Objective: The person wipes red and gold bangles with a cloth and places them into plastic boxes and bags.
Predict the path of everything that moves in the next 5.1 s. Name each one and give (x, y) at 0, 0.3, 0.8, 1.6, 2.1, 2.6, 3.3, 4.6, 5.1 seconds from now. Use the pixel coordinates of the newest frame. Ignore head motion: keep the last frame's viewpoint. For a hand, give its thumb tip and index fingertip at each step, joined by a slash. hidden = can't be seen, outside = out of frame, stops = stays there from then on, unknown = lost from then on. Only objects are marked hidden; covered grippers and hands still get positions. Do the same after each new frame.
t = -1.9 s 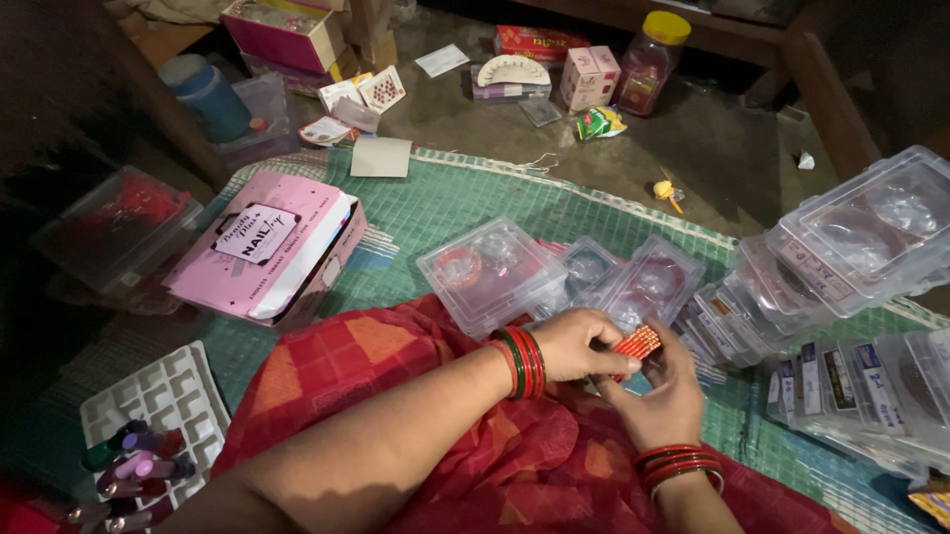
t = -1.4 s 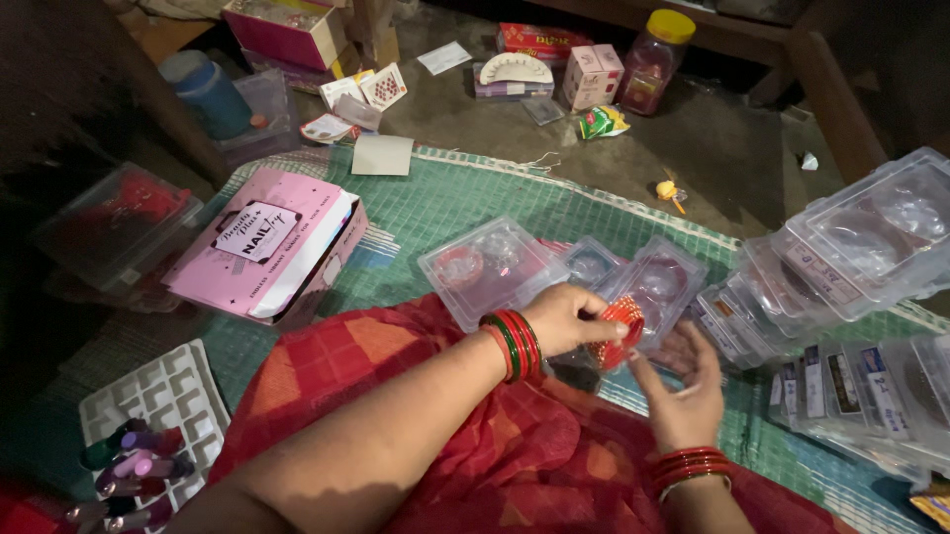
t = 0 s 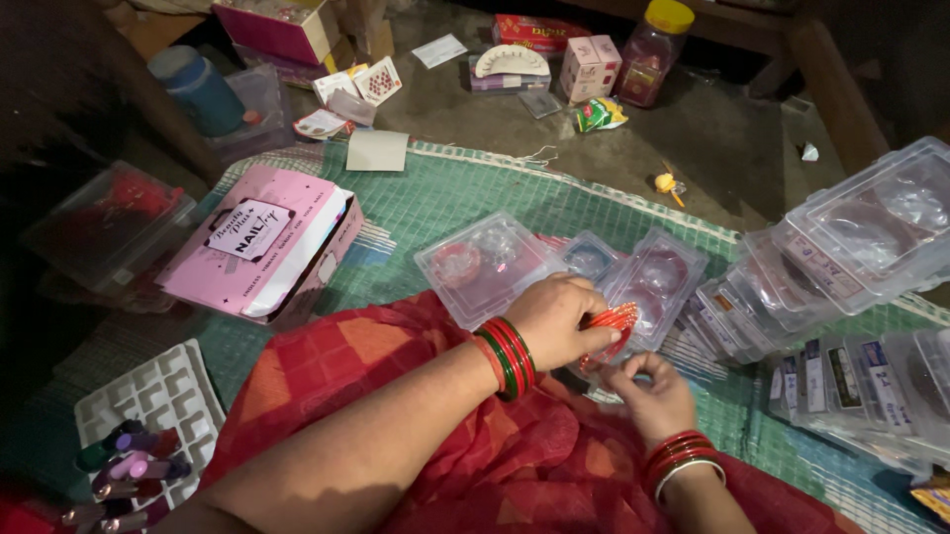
red and gold bangle set: (610, 329) (620, 335) (616, 328) (605, 342) (601, 350) (608, 359) (608, 376) (632, 373) (642, 377)
small clear plastic bag: (606, 378) (597, 384) (604, 377) (604, 382) (604, 380) (604, 386) (606, 384) (629, 377) (639, 377)
left hand: (615, 338)/(597, 327) (625, 355)/(614, 336) (610, 355)/(602, 335) (598, 375)/(587, 352) (595, 353)/(586, 337) (599, 363)/(593, 358) (589, 383)/(601, 385) (616, 385)/(625, 376) (639, 365)/(654, 350)
right hand: (611, 372)/(624, 374) (603, 377)/(600, 380) (611, 375)/(620, 376) (619, 370)/(629, 366) (623, 371)/(632, 367) (613, 375)/(620, 370) (627, 376)/(625, 374) (665, 345)/(646, 334) (669, 343)/(640, 342)

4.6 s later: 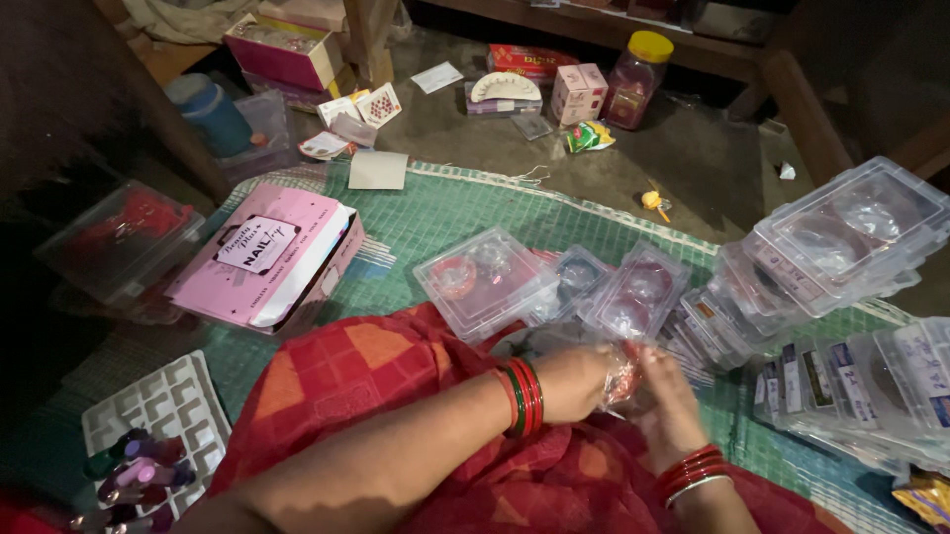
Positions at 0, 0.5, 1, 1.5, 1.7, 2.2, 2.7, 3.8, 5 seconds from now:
red and gold bangle set: (623, 378) (632, 381) (629, 381) (627, 393) (624, 390) (631, 397) (632, 390) (610, 384) (610, 372)
small clear plastic bag: (620, 383) (629, 381) (626, 378) (624, 381) (621, 381) (627, 384) (630, 382) (606, 386) (605, 371)
left hand: (608, 390)/(617, 382) (628, 368)/(642, 355) (626, 376)/(624, 361) (632, 373)/(632, 364) (626, 382)/(622, 367) (631, 374)/(627, 365) (616, 404)/(642, 344) (599, 368)/(606, 358) (589, 358)/(590, 335)
right hand: (653, 351)/(636, 342) (657, 349)/(630, 349) (671, 344)/(626, 345) (673, 345)/(613, 349) (675, 344)/(609, 345) (677, 346)/(618, 348) (684, 346)/(622, 344) (620, 370)/(610, 365) (595, 387)/(599, 354)

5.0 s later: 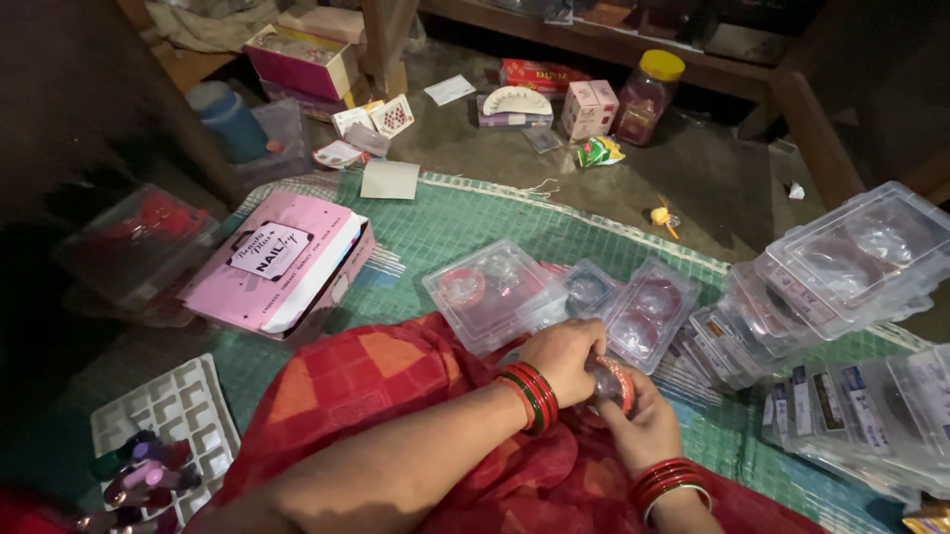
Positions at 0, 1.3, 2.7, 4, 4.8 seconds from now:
red and gold bangle set: (615, 386) (634, 317) stops
small clear plastic bag: (610, 384) (634, 317) (635, 308) stops
clear plastic box with hinged lid: (494, 294) (494, 294) (481, 277) (430, 252) (487, 287)
red and gold bangle set: (462, 286) (462, 286) (462, 286) (480, 298) (552, 364)
small clear plastic bag: (462, 283) (462, 283) hidden (474, 291) (550, 362)
left hand: (594, 371)/(595, 348) (610, 333)/(608, 305) (511, 309)/(510, 282) (404, 203)/(393, 160) (548, 320)/(551, 334)
right hand: (600, 400)/(604, 368) (615, 375)/(664, 332) (508, 380)/(506, 354) (487, 328)/(488, 299) (590, 377)/(583, 348)

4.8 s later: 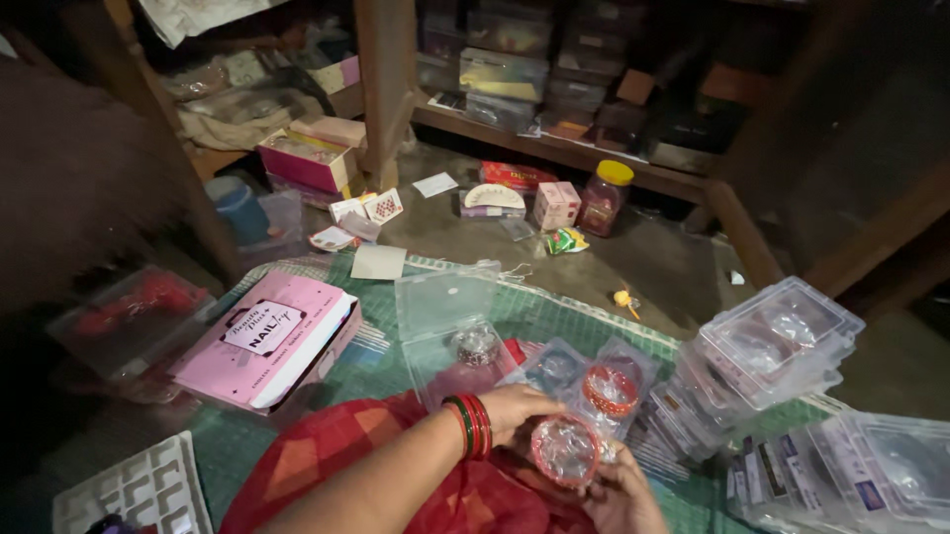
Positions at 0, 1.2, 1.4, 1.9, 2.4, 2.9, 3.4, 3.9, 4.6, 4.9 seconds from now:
red and gold bangle set: (566, 449) (634, 503) (643, 504) (650, 500) (639, 496) (641, 481) (645, 470) (629, 441) (622, 444) (620, 443)
small clear plastic bag: (566, 449) (633, 497) (638, 492) (642, 485) (637, 494) (634, 476) (642, 472) (632, 453) (623, 462) (619, 458)
left hand: (566, 405)/(568, 420) (630, 474)/(626, 463) (618, 445)/(616, 443) (605, 416)/(610, 404) (620, 469)/(623, 459) (608, 460)/(599, 458) (619, 445)/(620, 457) (603, 446)/(608, 438) (601, 457)/(609, 450) (604, 449)/(609, 442)
right hand: (604, 468)/(598, 436) (674, 459)/(616, 459) (686, 460)/(620, 458) (693, 464)/(637, 450) (672, 455)/(622, 461) (650, 465)/(649, 438) (617, 484)/(667, 433) (671, 472)/(663, 445) (642, 476)/(639, 469) (633, 481)/(631, 473)

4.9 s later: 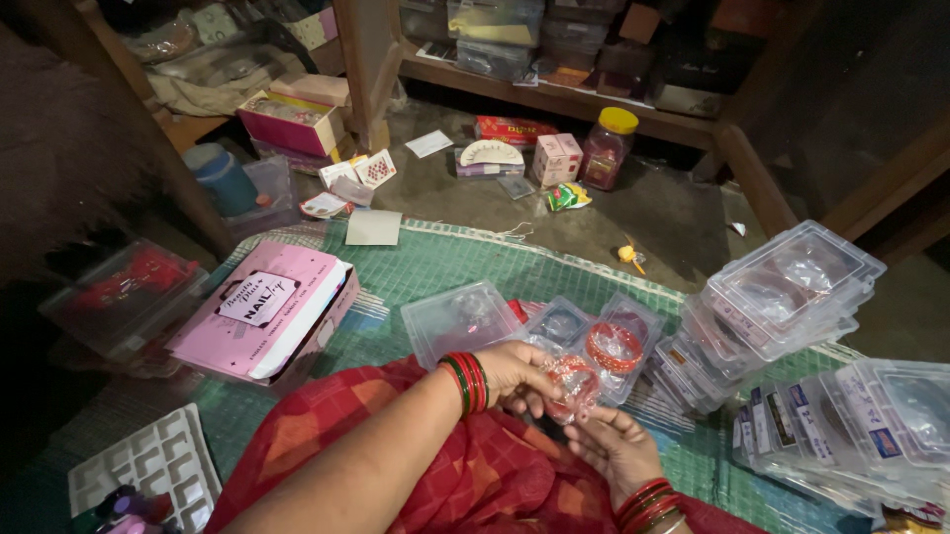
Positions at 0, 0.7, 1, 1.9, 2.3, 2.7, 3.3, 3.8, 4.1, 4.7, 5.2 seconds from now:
red and gold bangle set: (572, 384) (556, 384) (554, 385) (528, 357) (525, 360) (530, 373) (568, 400) (595, 402) (616, 420) (620, 436) (622, 419)
grey cloth: (548, 427) (548, 427) (548, 427) (548, 427) (548, 427) (548, 427) (548, 427) (533, 404) (544, 407) (591, 419) (608, 408)
left hand: (556, 390)/(561, 385) (544, 380)/(539, 384) (543, 379)/(537, 382) (516, 353)/(519, 359) (518, 358)/(521, 362) (524, 371)/(527, 376) (574, 399)/(575, 407) (537, 393)/(527, 374) (526, 399)/(523, 391) (568, 399)/(567, 392) (569, 452)/(588, 449)
right hand: (591, 420)/(589, 413) (600, 421)/(601, 419) (603, 421)/(603, 420) (561, 435)/(568, 411) (564, 464)/(583, 450) (562, 463)/(574, 442) (536, 423)/(588, 354) (564, 416)/(594, 368) (636, 434)/(598, 380) (617, 458)/(588, 397) (593, 444)/(596, 387)

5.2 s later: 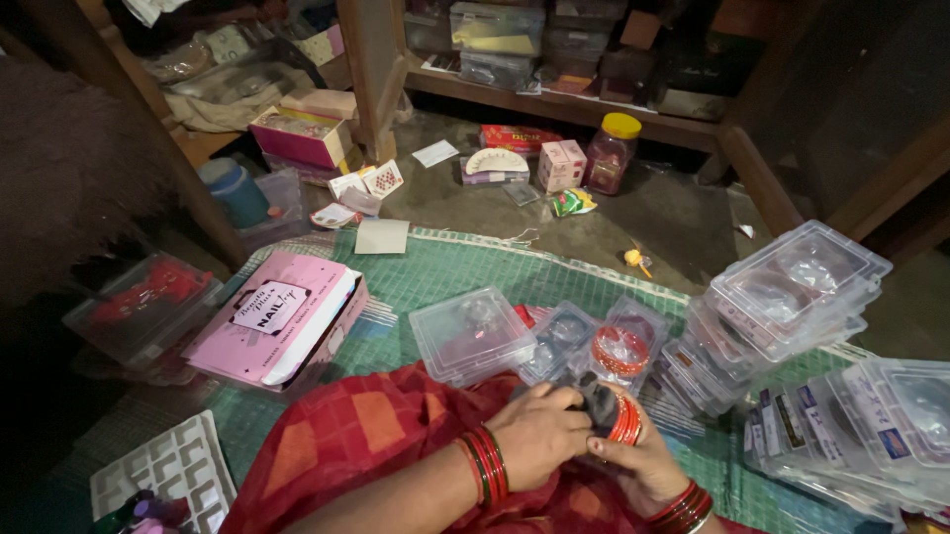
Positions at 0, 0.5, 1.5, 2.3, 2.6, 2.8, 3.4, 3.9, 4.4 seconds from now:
red and gold bangle set: (620, 420) (589, 431) (586, 418) (587, 405) (589, 404) (593, 410) (589, 397) (585, 386) (591, 424)
grey cloth: (588, 403) (544, 444) (548, 423) (559, 433) (559, 419) (560, 424) (556, 422) (554, 396) (569, 409)
left hand: (568, 453)/(586, 450) (562, 443)/(574, 444) (565, 404)/(570, 403) (575, 410)/(576, 410) (578, 416)/(578, 410) (583, 440)/(584, 423) (575, 407)/(574, 406) (573, 415)/(572, 399) (577, 455)/(569, 429)
right hand: (592, 445)/(595, 388) (562, 466)/(561, 402) (555, 445)/(580, 383) (557, 437)/(581, 379) (555, 447)/(574, 383) (560, 446)/(574, 387) (549, 443)/(573, 371) (622, 399)/(609, 400) (604, 405)/(593, 399)

